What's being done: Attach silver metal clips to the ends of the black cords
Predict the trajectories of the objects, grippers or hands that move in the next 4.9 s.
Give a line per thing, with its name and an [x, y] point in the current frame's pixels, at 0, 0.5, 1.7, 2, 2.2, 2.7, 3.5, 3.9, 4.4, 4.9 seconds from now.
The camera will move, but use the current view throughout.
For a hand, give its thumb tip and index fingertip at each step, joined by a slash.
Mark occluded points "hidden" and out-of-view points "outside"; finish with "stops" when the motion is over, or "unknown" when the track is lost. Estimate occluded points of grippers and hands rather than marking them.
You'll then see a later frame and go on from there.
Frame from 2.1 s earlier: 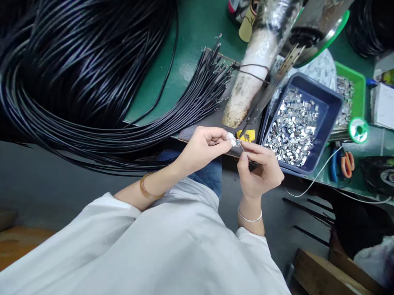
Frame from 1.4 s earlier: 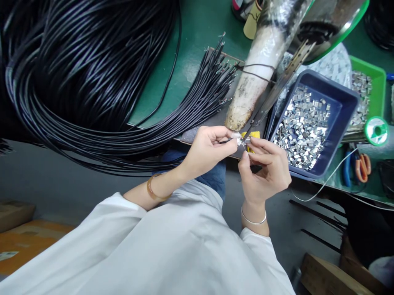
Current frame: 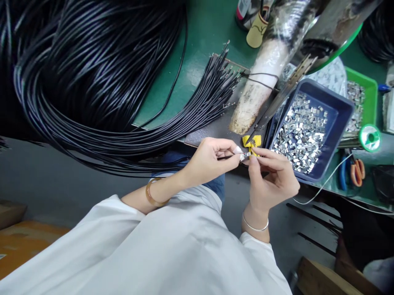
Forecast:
black cord: [224, 157] [221, 153] [220, 157] [220, 158] [219, 161] [220, 152] [223, 148] [223, 172] hidden hidden
silver metal clip: [248, 155] [247, 151] [245, 156] [243, 157] [242, 160] [247, 151] [246, 149] [243, 177] hidden hidden
thin silver solder wire: [323, 186] [322, 188] [323, 186] [319, 189] [317, 191] [319, 188] [323, 184] [339, 167] [342, 165] [351, 153]
left hand: [244, 159]/[241, 161] [244, 154]/[245, 157] [242, 160]/[241, 162] [236, 160]/[236, 162] [238, 165]/[238, 165] [241, 153]/[243, 155] [241, 148]/[243, 150] [236, 176]/[239, 177] [215, 116]/[218, 116] [227, 162]/[230, 157]
right hand: [249, 157]/[253, 159] [247, 158]/[251, 158] [252, 156]/[256, 159] [245, 162]/[245, 160] [241, 163]/[242, 162] [252, 160]/[257, 160] [244, 158]/[249, 161] [308, 173]/[332, 172] [286, 142]/[292, 143] [298, 157]/[310, 166]

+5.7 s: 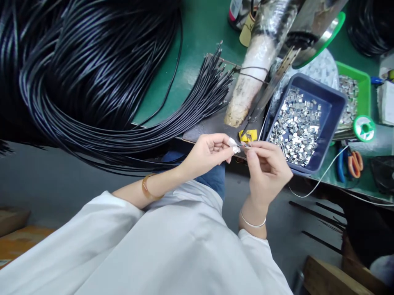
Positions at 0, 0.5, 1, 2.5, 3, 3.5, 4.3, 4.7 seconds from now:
black cord: [219, 147] [220, 149] [223, 156] [217, 143] [221, 141] [222, 139] [220, 140] [220, 142]
silver metal clip: [244, 147] [240, 149] [244, 153] [244, 146] [243, 141] [243, 137] stops
thin silver solder wire: [319, 181] [313, 178] [313, 178] [313, 174] [314, 173] [315, 171] stops
left hand: [242, 153]/[235, 152] [236, 152]/[237, 153] [240, 155]/[239, 160] [237, 147]/[238, 148] [239, 144]/[239, 146] [240, 142]/[239, 142] stops
right hand: [248, 152]/[247, 150] [241, 150]/[241, 148] [244, 155]/[244, 153] [251, 156]/[254, 156] [243, 151]/[245, 152] stops

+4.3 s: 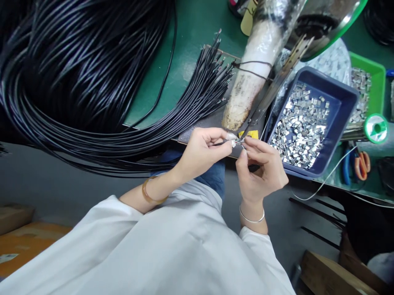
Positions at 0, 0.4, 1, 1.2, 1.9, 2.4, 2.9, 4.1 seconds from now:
black cord: [217, 143] [217, 145] [219, 146] [219, 148] [216, 148] [215, 159] [206, 163] [212, 151]
silver metal clip: [241, 141] [242, 141] [243, 141] [243, 142] [241, 144] [233, 156] [227, 159] [240, 149]
thin silver solder wire: [324, 182] [323, 181] [324, 180] [325, 181] [325, 179] [320, 188] stops
left hand: [237, 146]/[239, 146] [236, 145]/[237, 149] [237, 145]/[235, 148] [236, 147]/[234, 151] [234, 148]/[236, 151] [231, 161]/[231, 161] [222, 166]/[220, 164] [233, 153]/[229, 161]
right hand: [239, 153]/[244, 153] [239, 153]/[244, 154] [241, 153]/[245, 151] [241, 153]/[246, 154] [239, 154]/[242, 154] [235, 162]/[233, 156] [230, 165]/[227, 162] [241, 158]/[245, 159]

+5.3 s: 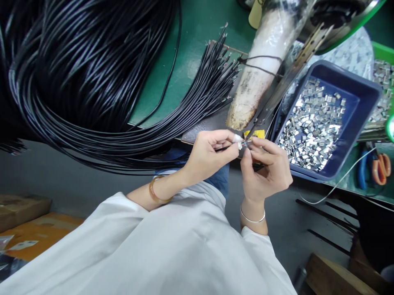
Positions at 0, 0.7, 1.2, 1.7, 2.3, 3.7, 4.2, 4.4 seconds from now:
black cord: hidden hidden hidden hidden [190, 132] hidden [218, 154] [218, 154]
silver metal clip: hidden hidden hidden hidden hidden [320, 157] [246, 151] [244, 151]
thin silver solder wire: [338, 184] [338, 181] [339, 180] [365, 160] [365, 158] [387, 169] [339, 202] [339, 201]
left hand: [243, 146]/[241, 150] [250, 147]/[244, 148] [242, 149]/[242, 152] [213, 174]/[217, 173] [197, 133]/[204, 126] unknown
right hand: [244, 152]/[248, 153] [244, 150]/[248, 151] [242, 153]/[245, 157] [320, 169]/[345, 168] [295, 132]/[304, 138] [325, 164]/[334, 166] [251, 157]/[251, 155] [247, 155]/[246, 154]

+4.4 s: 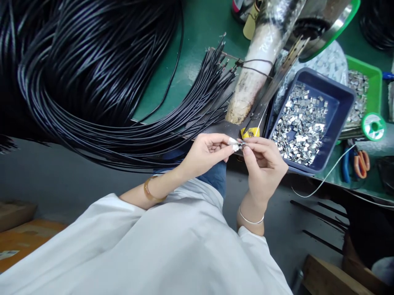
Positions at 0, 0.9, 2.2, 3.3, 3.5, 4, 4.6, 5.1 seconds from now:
black cord: [219, 147] [216, 140] [224, 136] [224, 137] [221, 138] [221, 139] [223, 137] [222, 146]
silver metal clip: [242, 144] [238, 142] [245, 134] [245, 135] [244, 135] [243, 138] [245, 137] [245, 141]
thin silver solder wire: [323, 181] [315, 173] [318, 168] [318, 168] [318, 168] [319, 170] [319, 165] [318, 169]
left hand: [242, 151]/[238, 150] [242, 142]/[234, 145] [243, 136]/[241, 140] [240, 137]/[239, 142] [242, 137]/[240, 142] [242, 141]/[241, 144] [242, 139]/[241, 141] [240, 147]/[239, 147]
right hand: [245, 148]/[244, 147] [259, 154]/[259, 146] [244, 146]/[246, 145] [243, 146]/[245, 144] [242, 146]/[244, 146] [244, 148]/[246, 147] [242, 145]/[245, 144] [249, 145]/[252, 144]

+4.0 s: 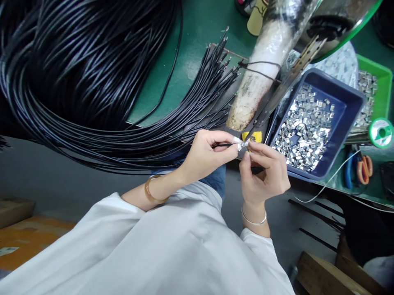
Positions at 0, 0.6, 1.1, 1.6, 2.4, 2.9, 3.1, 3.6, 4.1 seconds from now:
black cord: [221, 145] [224, 143] [223, 152] [222, 156] [223, 147] [219, 151] [220, 154] stops
silver metal clip: [245, 144] [247, 144] [247, 148] [248, 151] [247, 143] [243, 155] [248, 159] [249, 159] [246, 152]
left hand: [243, 148]/[242, 151] [244, 146]/[242, 148] [242, 154]/[240, 154] [240, 156]/[243, 153] [241, 145]/[241, 147] [235, 159]/[236, 160] [238, 163]/[241, 161] [242, 161]/[241, 161] [240, 157]/[237, 159]
right hand: [245, 155]/[248, 155] [243, 152]/[246, 152] [251, 152]/[254, 152] [247, 155]/[251, 157] [242, 150]/[245, 151] [248, 154]/[251, 156] [253, 160]/[256, 159] [277, 161]/[277, 163] [245, 156]/[248, 155]

